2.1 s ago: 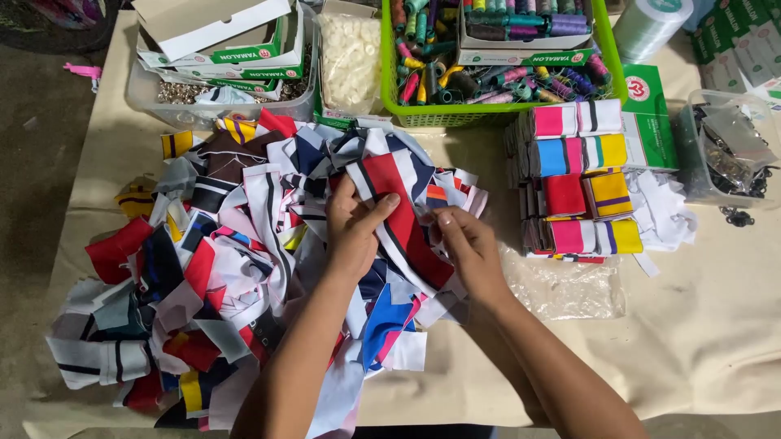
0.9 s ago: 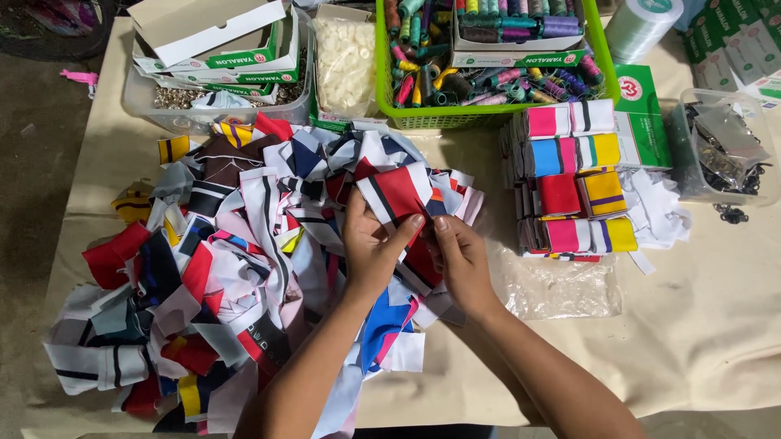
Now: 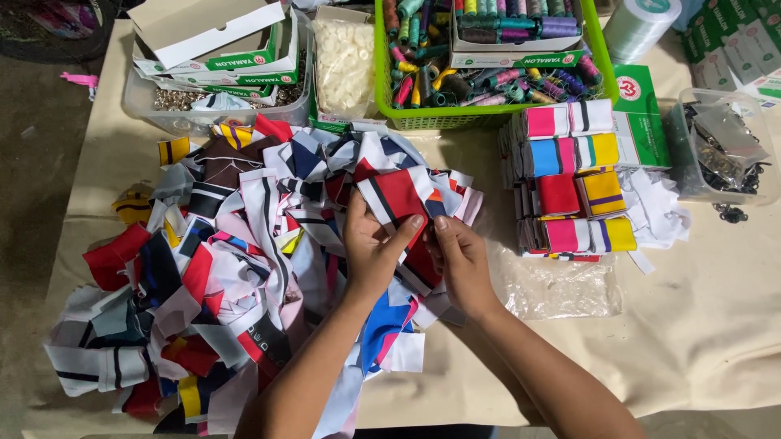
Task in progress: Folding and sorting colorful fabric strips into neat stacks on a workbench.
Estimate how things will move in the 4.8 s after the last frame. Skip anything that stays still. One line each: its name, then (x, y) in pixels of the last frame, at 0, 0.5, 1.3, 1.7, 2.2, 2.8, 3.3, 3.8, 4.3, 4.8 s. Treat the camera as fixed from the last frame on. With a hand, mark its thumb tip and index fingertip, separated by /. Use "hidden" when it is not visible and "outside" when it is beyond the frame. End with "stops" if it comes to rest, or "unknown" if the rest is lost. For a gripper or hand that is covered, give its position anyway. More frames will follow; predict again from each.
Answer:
black thread snips: (431, 228) (434, 228) (437, 228) (439, 226) (434, 232) (435, 232) (437, 232) (440, 230) (441, 228) (457, 226)
left hand: (424, 218)/(393, 181) (430, 223)/(397, 183) (432, 225)/(400, 185) (438, 229)/(407, 189) (399, 208)/(404, 211) (421, 216)/(409, 200) (424, 217)/(410, 200) (428, 220)/(414, 202) (433, 221)/(421, 203) (386, 200)/(368, 185)
right hand: (441, 218)/(421, 241) (443, 217)/(422, 239) (447, 216)/(427, 242) (452, 216)/(438, 247) (440, 220)/(427, 250) (440, 218)/(424, 248) (446, 217)/(432, 249) (448, 217)/(432, 245) (450, 216)/(438, 247) (470, 212)/(440, 227)

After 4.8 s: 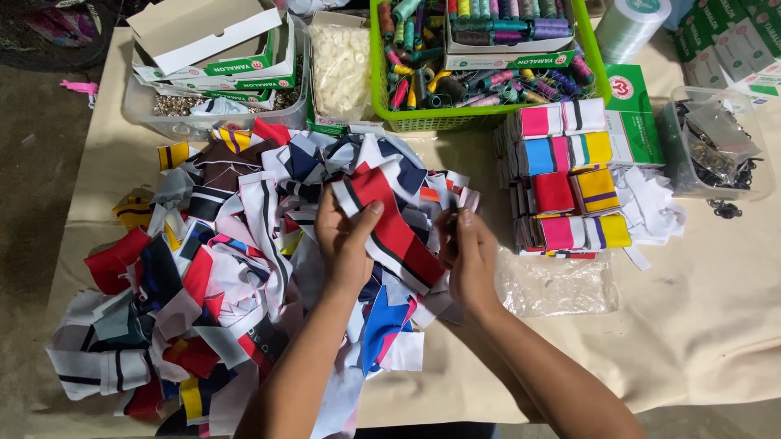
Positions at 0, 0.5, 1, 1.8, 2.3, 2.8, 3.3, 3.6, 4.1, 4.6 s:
red, white and black striped fabric strip: (390, 227) (398, 211) (397, 212) (404, 217) (387, 220) (380, 218) (381, 216) (390, 214) stops
black thread snips: (453, 226) (449, 214) (454, 208) (456, 207) (440, 219) (419, 225) (415, 228) (420, 226) stops
left hand: (382, 200)/(365, 186) (415, 212)/(429, 226) (416, 222)/(394, 256) (405, 214)/(402, 239) (390, 200)/(385, 190) (392, 209)/(370, 178) (402, 216)/(377, 180) (411, 224)/(389, 190) (417, 224)/(395, 190) (416, 227)/(395, 193)
right hand: (466, 212)/(436, 227) (426, 214)/(426, 212) (429, 224)/(434, 225) (431, 222)/(437, 225) (457, 203)/(426, 217) (433, 222)/(416, 227) (425, 224)/(410, 234) (430, 225)/(413, 233) stops

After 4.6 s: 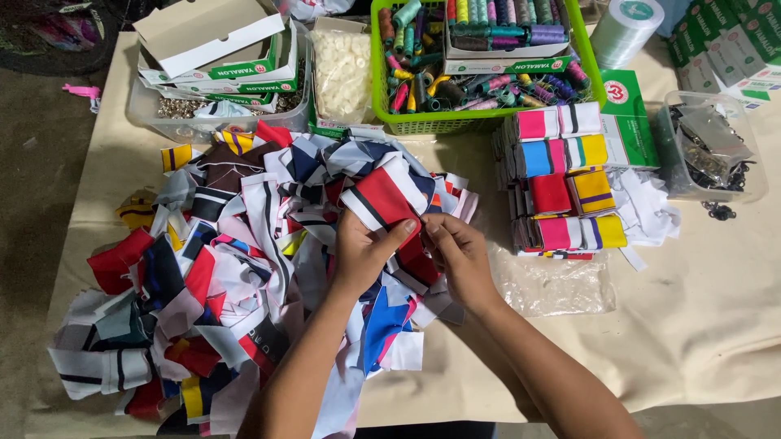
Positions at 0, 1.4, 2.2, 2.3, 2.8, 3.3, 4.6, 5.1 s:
red, white and black striped fabric strip: (393, 213) (395, 214) (398, 214) (400, 214) (404, 215) (408, 218) (416, 223) (402, 220)
black thread snips: (423, 227) (426, 228) (430, 230) (430, 230) (433, 231) (437, 234) (444, 233) (431, 227)
left hand: (416, 226)/(396, 193) (418, 224)/(396, 186) (421, 234)/(401, 193) (423, 236)/(405, 195) (426, 238)/(410, 201) (430, 245)/(420, 210) (428, 253)/(423, 213) (423, 238)/(409, 200)
right hand: (430, 224)/(416, 230) (432, 225)/(416, 229) (434, 223)/(419, 228) (434, 224)/(420, 231) (437, 224)/(421, 228) (438, 220)/(430, 234) (444, 217)/(437, 232) (432, 219)/(419, 231)

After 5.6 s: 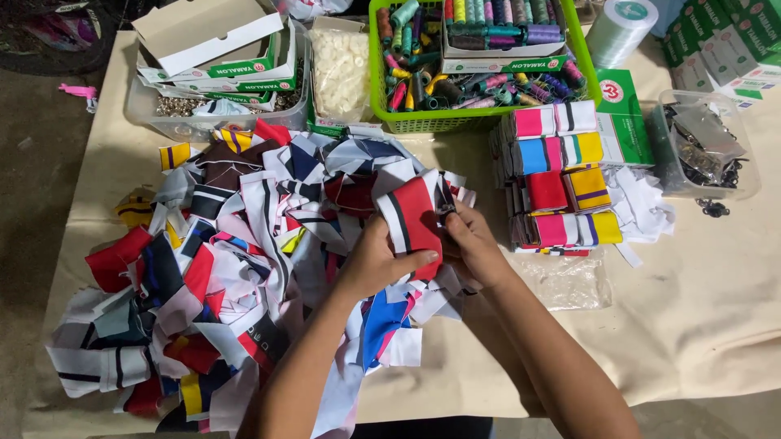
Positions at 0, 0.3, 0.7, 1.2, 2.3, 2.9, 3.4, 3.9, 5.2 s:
red, white and black striped fabric strip: (415, 222) (413, 226) (417, 225) (432, 243) (445, 281) (441, 275) (346, 218) (326, 209) (409, 269)
black thread snips: (444, 207) (449, 217) (453, 222) hidden hidden hidden (420, 227) (469, 194) (454, 216)
left hand: (427, 255)/(421, 214) (433, 269)/(424, 225) (444, 275)/(433, 234) (457, 276)/(443, 247) (460, 299)/(455, 287) (453, 286)/(450, 283) (319, 176)/(322, 179) (261, 166)/(256, 159) (431, 237)/(406, 221)
right hand: (452, 214)/(433, 222) (496, 241)/(430, 245) (513, 249)/(435, 250) (483, 271)/(419, 271) (490, 296)/(453, 308) (448, 281)/(420, 301) (421, 237)/(400, 245) (450, 197)/(439, 194) (435, 251)/(426, 232)

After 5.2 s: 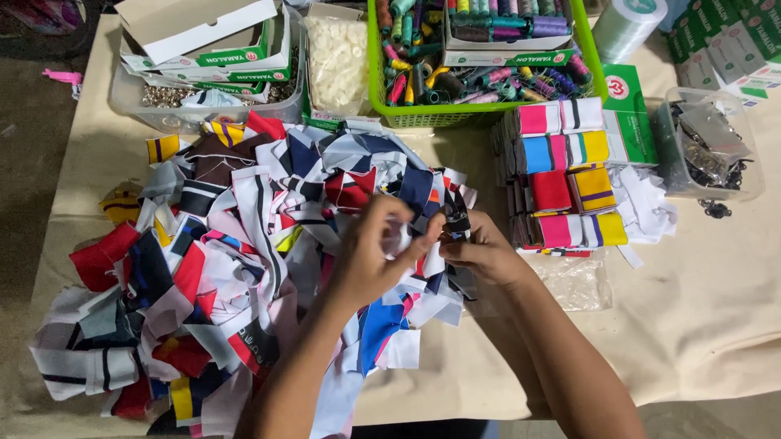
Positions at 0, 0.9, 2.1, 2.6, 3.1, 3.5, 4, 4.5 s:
red, white and black striped fabric strip: (405, 271) (405, 271) (405, 271) (405, 271) (405, 271) (405, 271) (405, 271) (388, 231)
black thread snips: (455, 216) (454, 212) (486, 201) (465, 202) (465, 198) (454, 220) (516, 181) (471, 201)
narrow white fabric scrap: hidden (422, 224) (443, 203) (431, 212) (434, 212) (423, 245) (485, 189) (450, 213)
left hand: (433, 240)/(406, 222) (423, 232)/(416, 225) (423, 232)/(425, 248) (428, 230)/(429, 238) (426, 230)/(417, 262) (418, 220)/(406, 250) (388, 217)/(366, 216) (361, 189)/(363, 199)
right hand: (435, 253)/(427, 232) (430, 209)/(435, 208) (459, 189)/(449, 202) (436, 200)/(436, 222) (434, 207)/(431, 203) (418, 240)/(422, 227) (482, 177)/(470, 188) (447, 205)/(438, 221)

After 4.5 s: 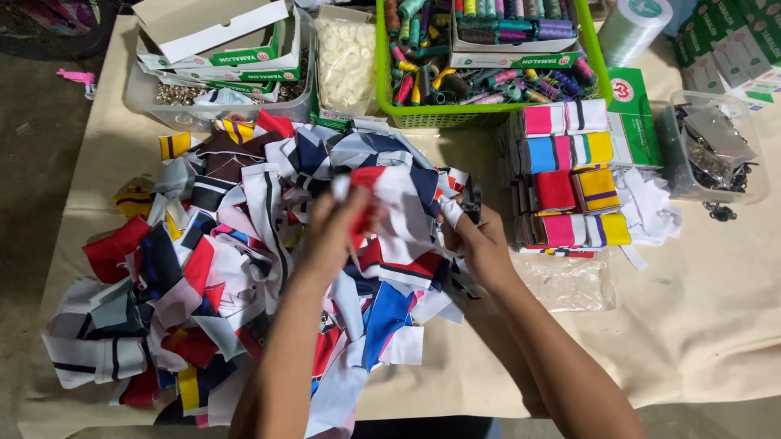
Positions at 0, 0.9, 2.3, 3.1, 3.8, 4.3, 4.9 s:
black thread snips: (472, 201) hidden (433, 232) (419, 226) (413, 233) stops
narrow white fabric scrap: (451, 212) (418, 236) (437, 217) (436, 227) (425, 228) stops
left hand: (364, 188)/(366, 198) (417, 206)/(410, 220) (362, 198)/(376, 210) (371, 186)/(361, 172) (384, 191)/(364, 173) (393, 193)/(376, 178) (404, 205)/(387, 192)
right hand: (448, 204)/(440, 221) (429, 231)/(405, 236) (438, 212)/(426, 232) (426, 218)/(415, 247) (423, 227)/(415, 252) (423, 232)/(412, 250) (426, 231)/(419, 256)

